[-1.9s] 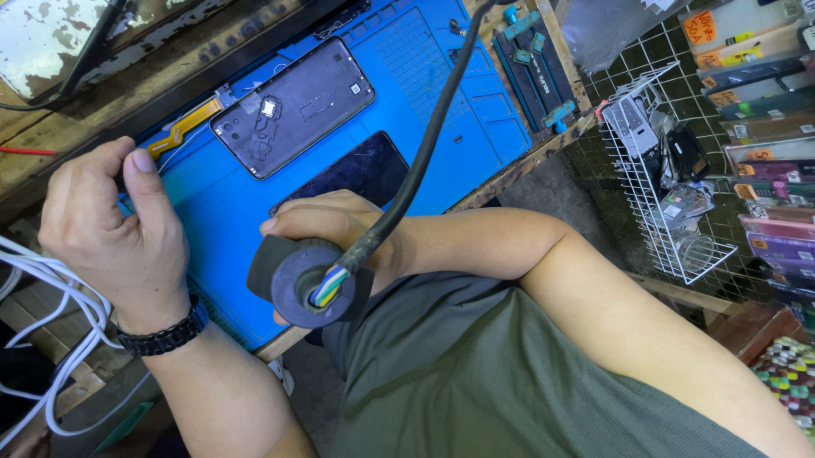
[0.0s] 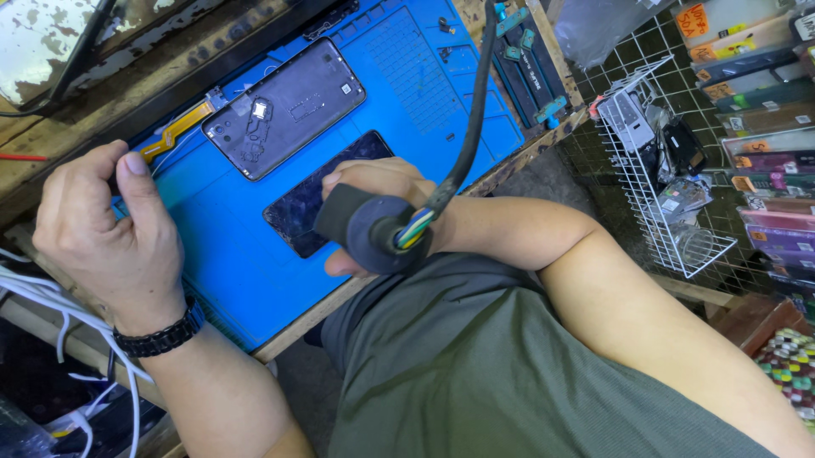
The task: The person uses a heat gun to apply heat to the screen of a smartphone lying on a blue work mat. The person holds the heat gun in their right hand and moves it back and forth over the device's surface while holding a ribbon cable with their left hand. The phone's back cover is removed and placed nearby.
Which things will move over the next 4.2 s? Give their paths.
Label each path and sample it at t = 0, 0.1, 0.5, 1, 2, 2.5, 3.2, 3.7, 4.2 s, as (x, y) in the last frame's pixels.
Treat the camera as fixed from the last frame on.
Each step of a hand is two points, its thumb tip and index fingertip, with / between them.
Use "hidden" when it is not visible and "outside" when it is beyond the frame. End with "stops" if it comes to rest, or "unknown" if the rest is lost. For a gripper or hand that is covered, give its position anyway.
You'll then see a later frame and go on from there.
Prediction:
black corded heat gun: (376, 230) (359, 243) (406, 211) (454, 162) (374, 151) (282, 216) (261, 243) (268, 214) (339, 159)
right hand: (328, 273)/(336, 196) (319, 282)/(329, 200) (355, 254)/(363, 189) (388, 195)/(403, 142) (307, 204)/(317, 144) (239, 261)/(246, 160) (230, 287)/(228, 193) (230, 263)/(237, 172) (289, 221)/(294, 150)

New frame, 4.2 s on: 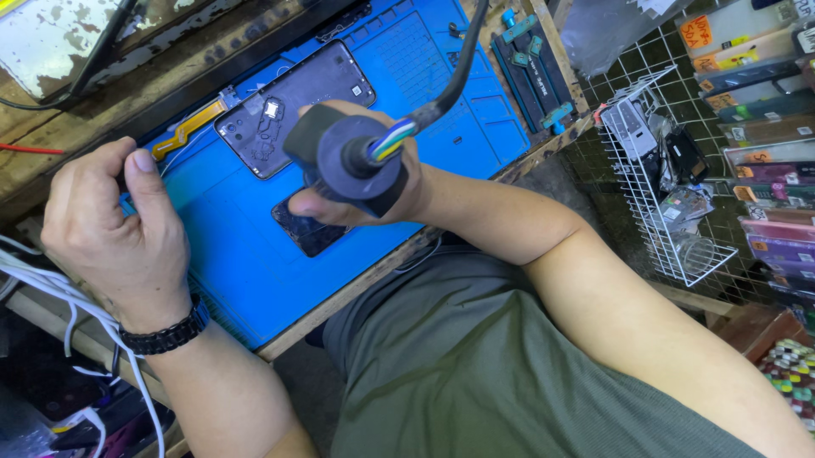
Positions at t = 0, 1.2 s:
black corded heat gun: (346, 159) (461, 123)
left hand: (135, 176)/(135, 167) outside/(513, 449)
right hand: (296, 219)/(303, 150) (401, 168)/(423, 102)

